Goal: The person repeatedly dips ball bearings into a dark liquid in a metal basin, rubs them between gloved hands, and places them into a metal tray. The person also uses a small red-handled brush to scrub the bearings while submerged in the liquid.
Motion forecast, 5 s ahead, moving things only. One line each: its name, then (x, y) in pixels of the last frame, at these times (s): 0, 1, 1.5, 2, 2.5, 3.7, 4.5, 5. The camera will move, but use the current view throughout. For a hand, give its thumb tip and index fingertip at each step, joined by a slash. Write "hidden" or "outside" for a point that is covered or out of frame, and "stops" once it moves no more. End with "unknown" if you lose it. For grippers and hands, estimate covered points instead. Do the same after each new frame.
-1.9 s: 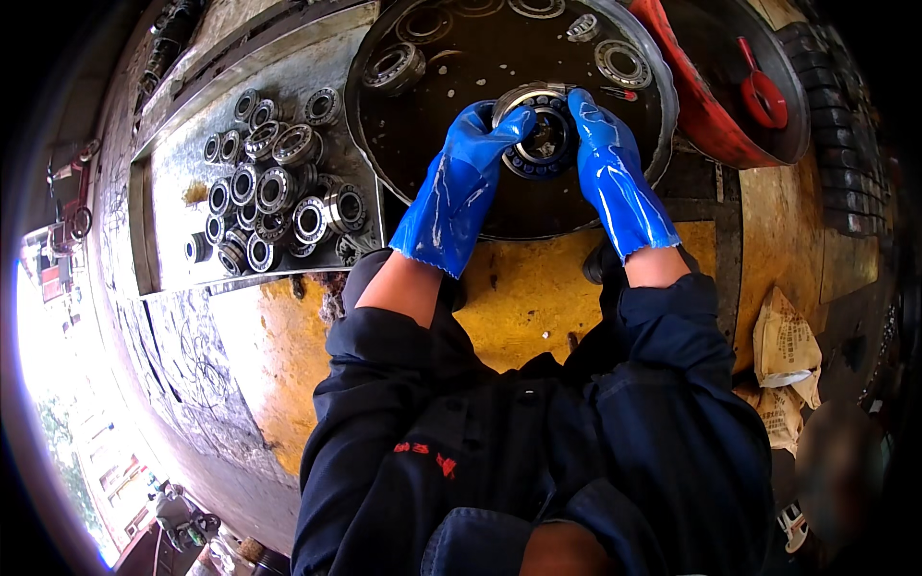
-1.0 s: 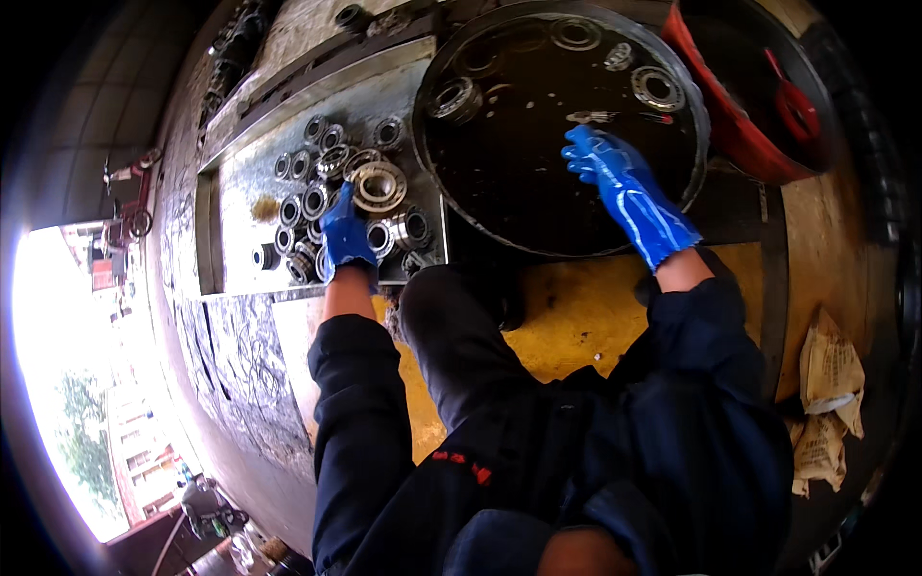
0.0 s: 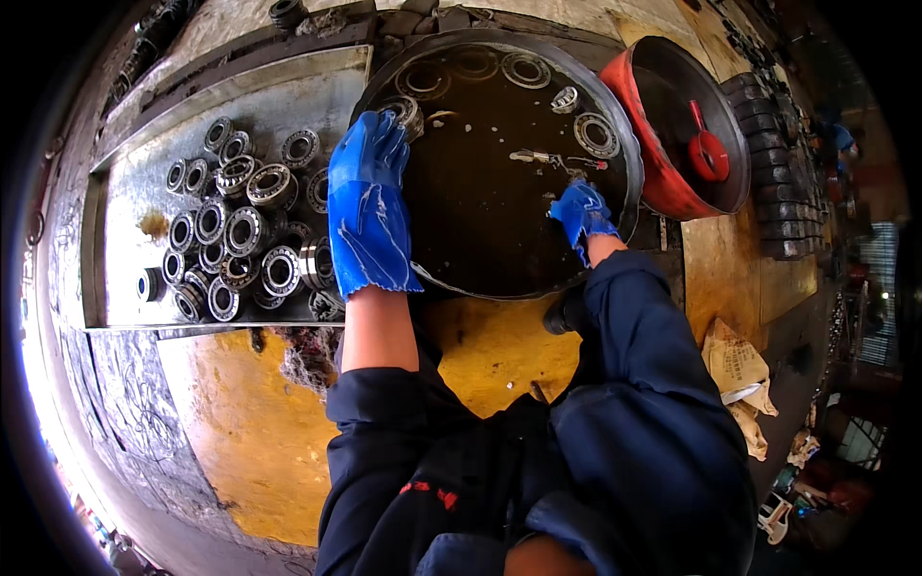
left hand: (365, 135)/(380, 120) (365, 116)/(388, 105) (351, 119)/(376, 108) (369, 110)/(389, 101) (374, 105)/(399, 96) (372, 115)/(400, 95) (348, 117)/(378, 102) (357, 112)/(387, 97)
right hand: (553, 205)/(573, 190) (534, 185)/(533, 180) (513, 186)/(511, 183) (533, 195)/(551, 193) (535, 209)/(549, 200) (517, 251)/(514, 255) (498, 264)/(510, 253) (493, 261)/(503, 252)

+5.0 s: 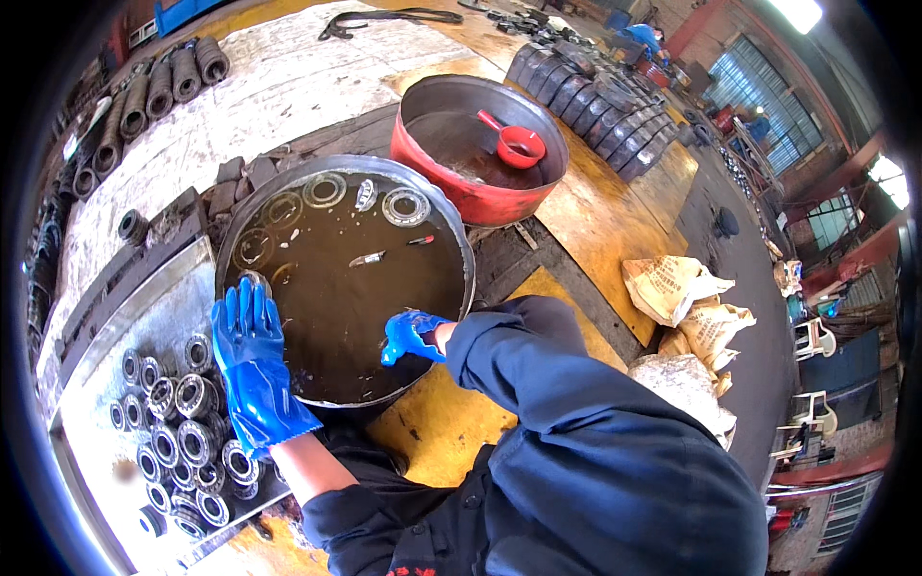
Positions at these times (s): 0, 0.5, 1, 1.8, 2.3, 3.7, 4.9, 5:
left hand: (218, 308)/(233, 283) (219, 306)/(234, 285) (224, 305)/(236, 285) (214, 308)/(223, 287) (214, 311)/(224, 281) (213, 330)/(212, 292) (374, 311)/(338, 299) (378, 329)/(344, 322)
right hand: (388, 362)/(394, 350) (391, 349)/(401, 337) (402, 344)/(415, 337) (424, 325)/(419, 320) (426, 326)/(426, 316) (421, 324)/(416, 318) (410, 328)/(412, 322) (403, 333)/(401, 326)

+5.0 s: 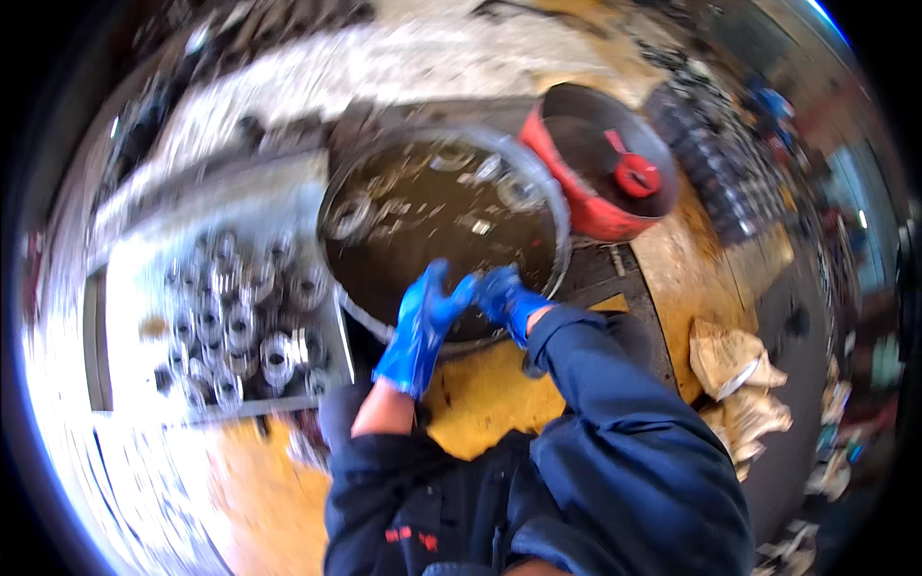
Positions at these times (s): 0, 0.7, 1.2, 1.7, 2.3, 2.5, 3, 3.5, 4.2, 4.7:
steel roller bearing: hidden (492, 282) (509, 280) (514, 285) (496, 281) (490, 282) (495, 277) (506, 282) (492, 285) (483, 290)
left hand: (473, 282)/(443, 265) (385, 213)/(401, 212) (383, 198)/(406, 193) (397, 192)/(412, 192) (370, 206)/(392, 203) (381, 203)/(402, 200) stops
right hand: (486, 301)/(487, 294) (495, 298)/(494, 295) (503, 301)/(506, 299) (516, 293)/(513, 291) (498, 299)/(499, 297) (500, 300)/(499, 298) (501, 301)/(503, 299) (503, 300)/(505, 297) (499, 300)/(499, 299) (493, 304)/(493, 300)

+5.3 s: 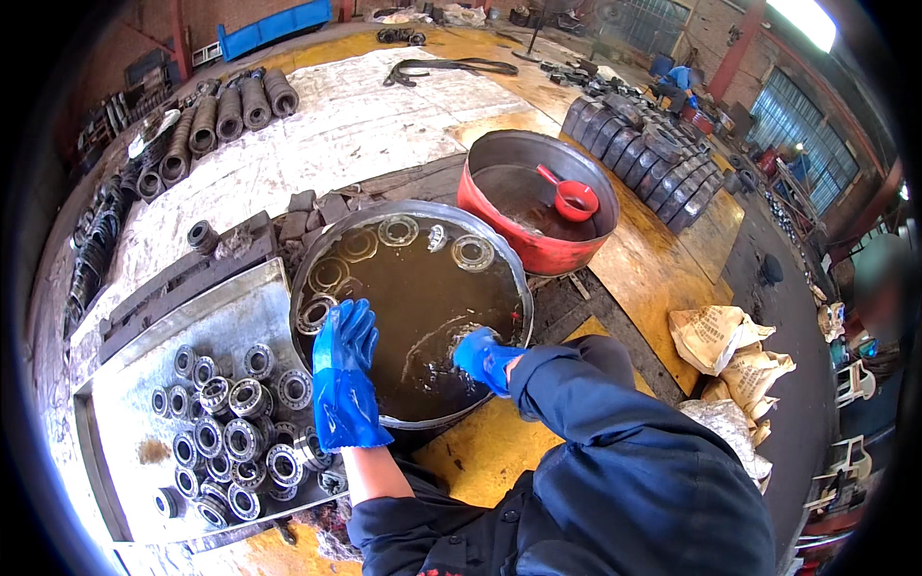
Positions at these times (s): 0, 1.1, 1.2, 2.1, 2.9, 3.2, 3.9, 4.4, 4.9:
steel roller bearing: (462, 344) (506, 340) (481, 342) (474, 344) (466, 343) (468, 344) (482, 334) stops
left hand: (332, 308)/(350, 302) (362, 291)/(380, 283) (342, 302)/(360, 294) (334, 306)/(352, 297) (335, 302)/(353, 292) (342, 304)/(357, 291) stops
right hand: (471, 365)/(473, 367) (489, 356)/(490, 354) (473, 364)/(474, 362) (478, 364)/(477, 363) (470, 357)/(472, 351) (482, 359)/(485, 357) (484, 357)/(484, 351) stops

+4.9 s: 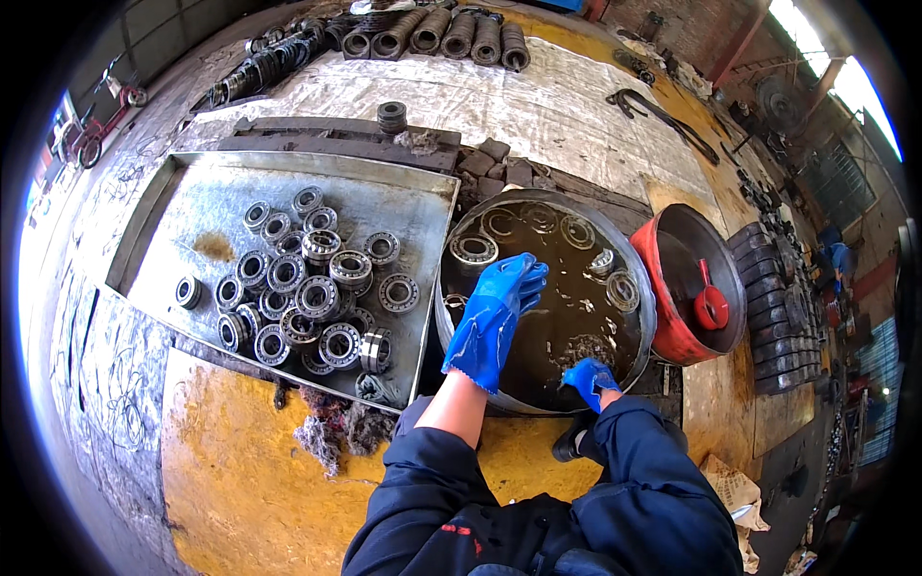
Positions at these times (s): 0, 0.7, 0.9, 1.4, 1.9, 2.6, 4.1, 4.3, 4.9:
steel roller bearing: (582, 359) (566, 362) (577, 365) (575, 361) (578, 357) (560, 358) (565, 360) (578, 364) (565, 362)

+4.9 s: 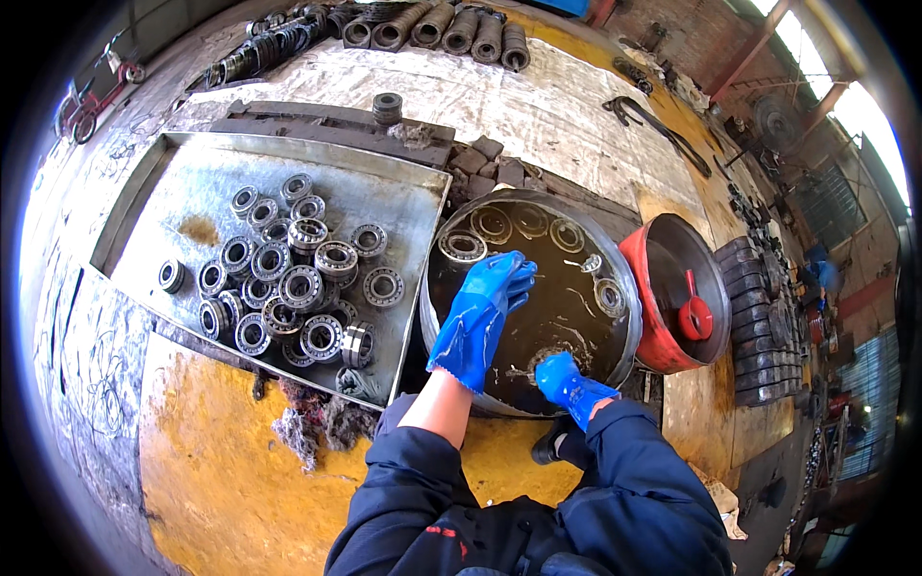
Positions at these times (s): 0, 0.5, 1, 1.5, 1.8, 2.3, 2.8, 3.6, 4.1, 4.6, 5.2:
steel roller bearing: (547, 364) (542, 364) (546, 359) (543, 360) (556, 367) (552, 364) (550, 363) (551, 363) (552, 362) (533, 363) (563, 332)
left hand: (517, 256)/(525, 254) (513, 256)/(521, 255) (506, 253)/(520, 254) (514, 244)/(523, 250) (512, 244)/(521, 249) (514, 250)/(521, 253) (512, 247)/(521, 249) (516, 243)/(523, 249) (512, 245)/(521, 249) (508, 249)/(519, 250) (524, 291)/(524, 294)
right hand: (546, 388)/(547, 380) (536, 382)/(539, 377) (546, 381)/(548, 381) (543, 385)/(545, 378) (544, 383)/(550, 377) (541, 384)/(545, 381) (544, 383)/(549, 376) (541, 379)/(546, 375) (541, 380)/(542, 373) (547, 362)/(556, 355) (581, 339)/(575, 340)

